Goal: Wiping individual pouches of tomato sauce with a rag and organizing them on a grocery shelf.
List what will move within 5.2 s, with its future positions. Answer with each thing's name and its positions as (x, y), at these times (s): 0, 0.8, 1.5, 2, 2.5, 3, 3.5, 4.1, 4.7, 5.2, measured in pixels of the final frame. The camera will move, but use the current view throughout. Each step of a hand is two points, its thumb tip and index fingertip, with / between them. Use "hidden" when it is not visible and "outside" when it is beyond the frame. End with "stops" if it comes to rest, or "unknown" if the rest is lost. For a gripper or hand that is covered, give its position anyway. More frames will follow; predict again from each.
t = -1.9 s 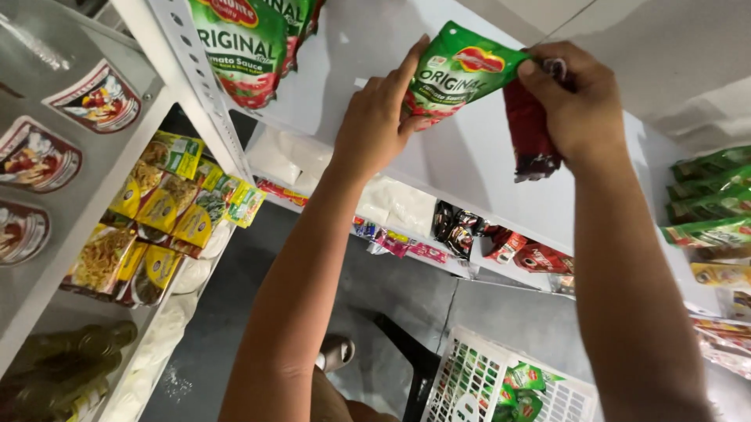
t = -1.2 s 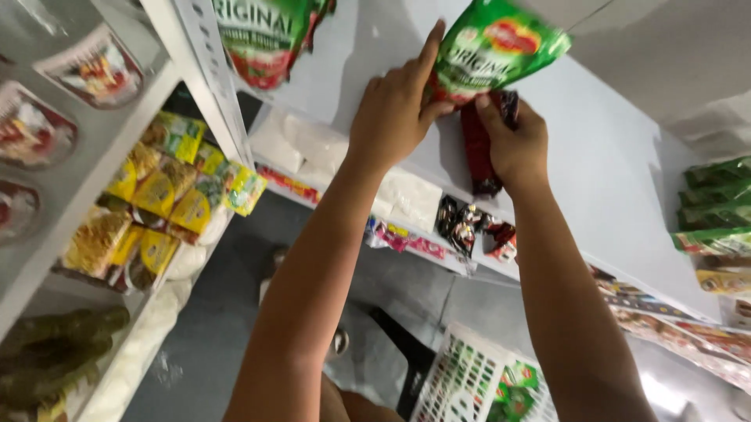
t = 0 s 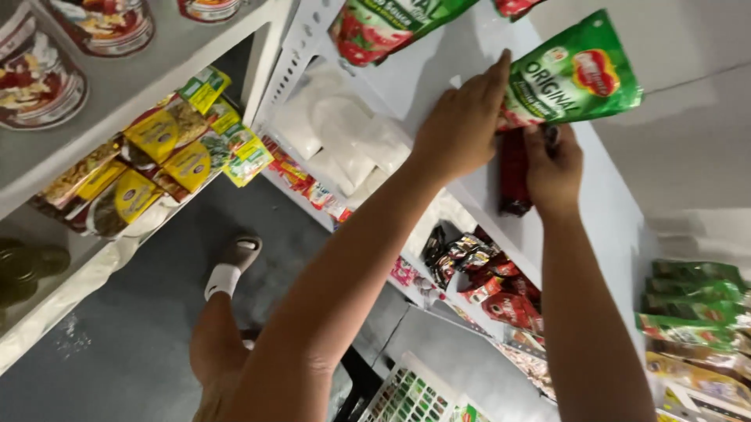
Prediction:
green tomato sauce pouch: (563, 82) (519, 6) (481, 3) hidden hidden hidden hidden hidden hidden hidden
dark red rag: (516, 170) (488, 94) (505, 54) (508, 57) (516, 172) (527, 407) outside outside outside outside
left hand: (483, 129)/(502, 53) (474, 83)/(478, 3) (482, 92)/(483, 21) (492, 91)/(495, 24) (482, 102)/(484, 80) (481, 383)/(494, 387) outside outside outside outside
right hand: (534, 132)/(535, 123) (516, 37)/(515, 59) (490, 10)/(489, 16) (475, 24)/(476, 19) (521, 147)/(524, 135) (518, 403)/(538, 399) outside outside outside outside

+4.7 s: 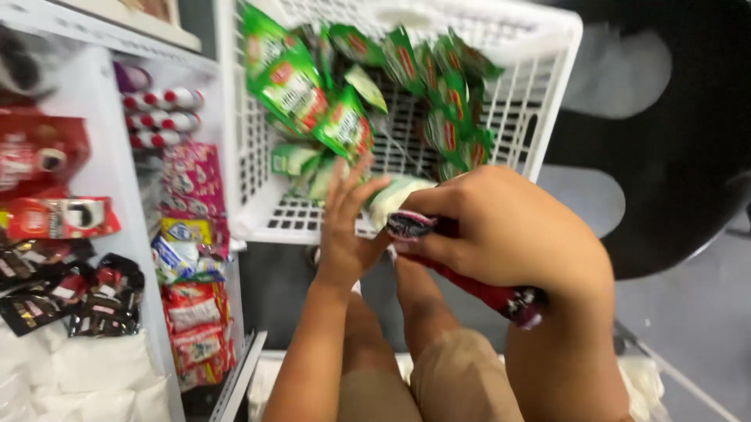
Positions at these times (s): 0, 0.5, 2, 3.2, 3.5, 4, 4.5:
dark red rag: (464, 270) (400, 352) outside outside outside outside outside
green tomato sauce pouch: (394, 197) (348, 360) outside outside outside outside outside
left hand: (411, 226)/(390, 182) (334, 337)/(330, 262) outside outside outside outside outside
right hand: (411, 248)/(428, 236) (379, 329)/(361, 278) outside outside outside outside outside

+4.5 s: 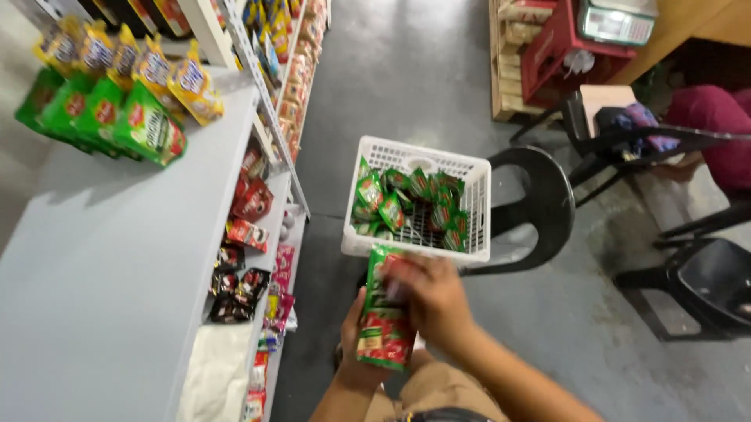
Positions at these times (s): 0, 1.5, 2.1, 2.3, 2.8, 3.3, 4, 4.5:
dark red rag: (401, 281) (423, 268) (400, 315) (374, 325) (363, 306) (323, 342) (333, 358) (395, 382)
green tomato sauce pouch: (388, 309) (405, 303) (398, 295) (388, 300) (377, 285) (328, 314) (364, 390) (374, 355)
left hand: (365, 291)/(393, 283) (374, 276)/(420, 278) (392, 285)/(412, 287) (389, 288)/(407, 292) (377, 307)/(369, 282) (299, 329)/(318, 323) outside/(346, 370) (334, 380)/(365, 351)
right hand: (407, 289)/(386, 268) (427, 287)/(421, 251) (398, 328)/(389, 288) (376, 344)/(363, 304) (383, 318)/(359, 284) (341, 349)/(304, 329) (347, 357)/(309, 361) (404, 368)/(363, 371)

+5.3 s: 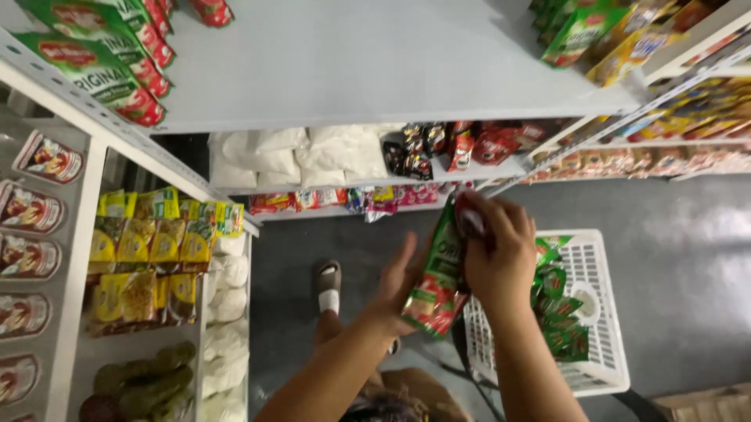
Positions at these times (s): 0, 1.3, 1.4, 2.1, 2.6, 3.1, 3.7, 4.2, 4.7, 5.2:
dark red rag: (472, 223) (388, 226) (405, 192) (347, 156) (368, 151) (411, 102) (367, 180) (348, 196) (289, 191) (305, 181)
green tomato sauce pouch: (441, 270) (404, 226) (379, 233) (352, 225) (359, 142) (396, 131) (345, 155) (334, 177) (284, 154) (304, 167)
left hand: (405, 231)/(458, 238) (371, 206)/(406, 218) (351, 192)/(402, 206) (342, 178)/(372, 184) (313, 131)/(364, 122) (365, 115)/(395, 104) (306, 168)/(325, 145) (294, 190)/(334, 164) (306, 191)/(253, 181) (288, 197)/(268, 194)
right hand: (467, 221)/(466, 198) (387, 228)/(379, 205) (406, 207)/(395, 174) (344, 173)/(346, 141) (391, 155)/(368, 133) (426, 112)/(403, 86) (381, 208)/(348, 187) (373, 206)/(330, 199) (313, 205)/(271, 204) (336, 194)/(287, 190)

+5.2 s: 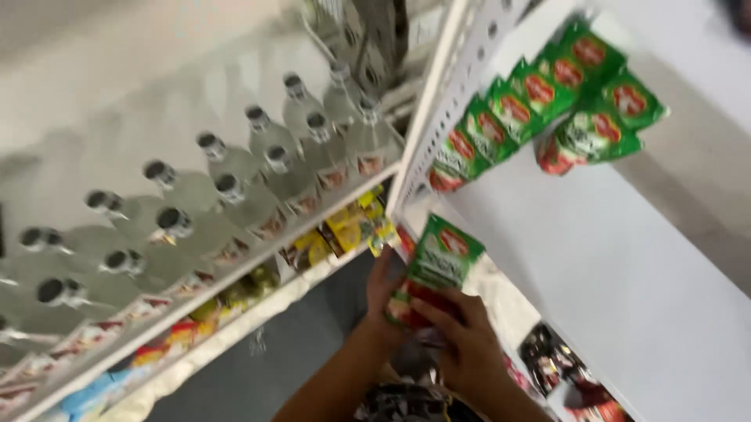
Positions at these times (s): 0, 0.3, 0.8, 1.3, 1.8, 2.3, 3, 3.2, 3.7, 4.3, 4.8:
dark red rag: (432, 312) (491, 281) (500, 267) (498, 247) (487, 263) (475, 247) (420, 293) (460, 287) (512, 276) (501, 300) (444, 310)
green tomato sauce pouch: (434, 270) (458, 308) (459, 301) (455, 284) (440, 285) (422, 296) (429, 254) (419, 252) (432, 270) (445, 284) (477, 279)
left hand: (401, 273)/(392, 248) (437, 265)/(462, 271) (427, 251)/(471, 277) (439, 263)/(431, 242) (399, 241)/(455, 259) (394, 243)/(445, 265) (369, 218)/(433, 245) (368, 220)/(438, 248) (375, 227)/(454, 259) (397, 221)/(466, 252) (433, 240)/(478, 249)
right hand: (435, 343)/(417, 305) (487, 288)/(486, 263) (496, 291)/(495, 248) (490, 272)/(488, 237) (483, 277)/(478, 246) (464, 260)/(458, 234) (427, 312)/(410, 278) (456, 300)/(436, 276) (506, 281)/(497, 256) (500, 309)/(490, 279) (442, 355)/(423, 312)

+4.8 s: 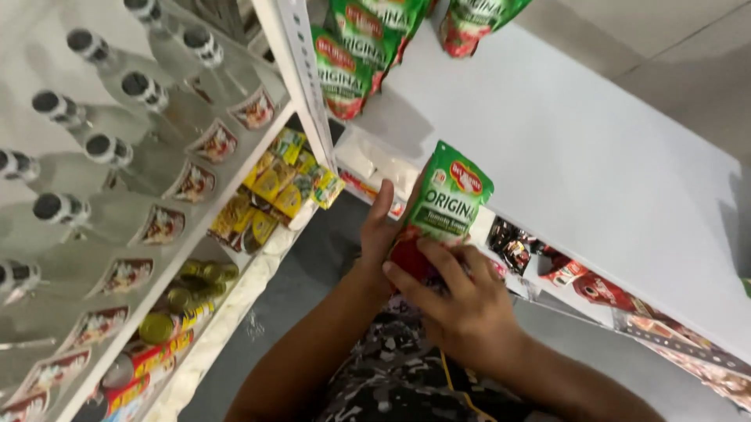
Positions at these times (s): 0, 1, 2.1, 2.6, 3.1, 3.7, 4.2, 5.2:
dark red rag: (413, 256) (489, 198) (485, 250) (483, 240) (499, 251) (467, 217) (443, 199) (449, 262)
green tomato sauce pouch: (441, 211) (447, 257) (449, 225) (459, 238) (459, 228) (445, 233) (421, 237) (421, 224)
left hand: (385, 190)/(431, 181) (394, 204)/(458, 207) (428, 208)/(451, 193) (459, 231)/(454, 195) (436, 216)/(433, 177) (427, 193)/(463, 209) (406, 184)/(448, 209) (400, 183)/(449, 192)
right hand: (428, 300)/(391, 267) (480, 217)/(469, 187) (485, 216)/(473, 210) (491, 197)/(470, 198) (487, 212)/(492, 193) (464, 235)/(467, 200) (437, 216)/(429, 184) (459, 264)/(434, 247)

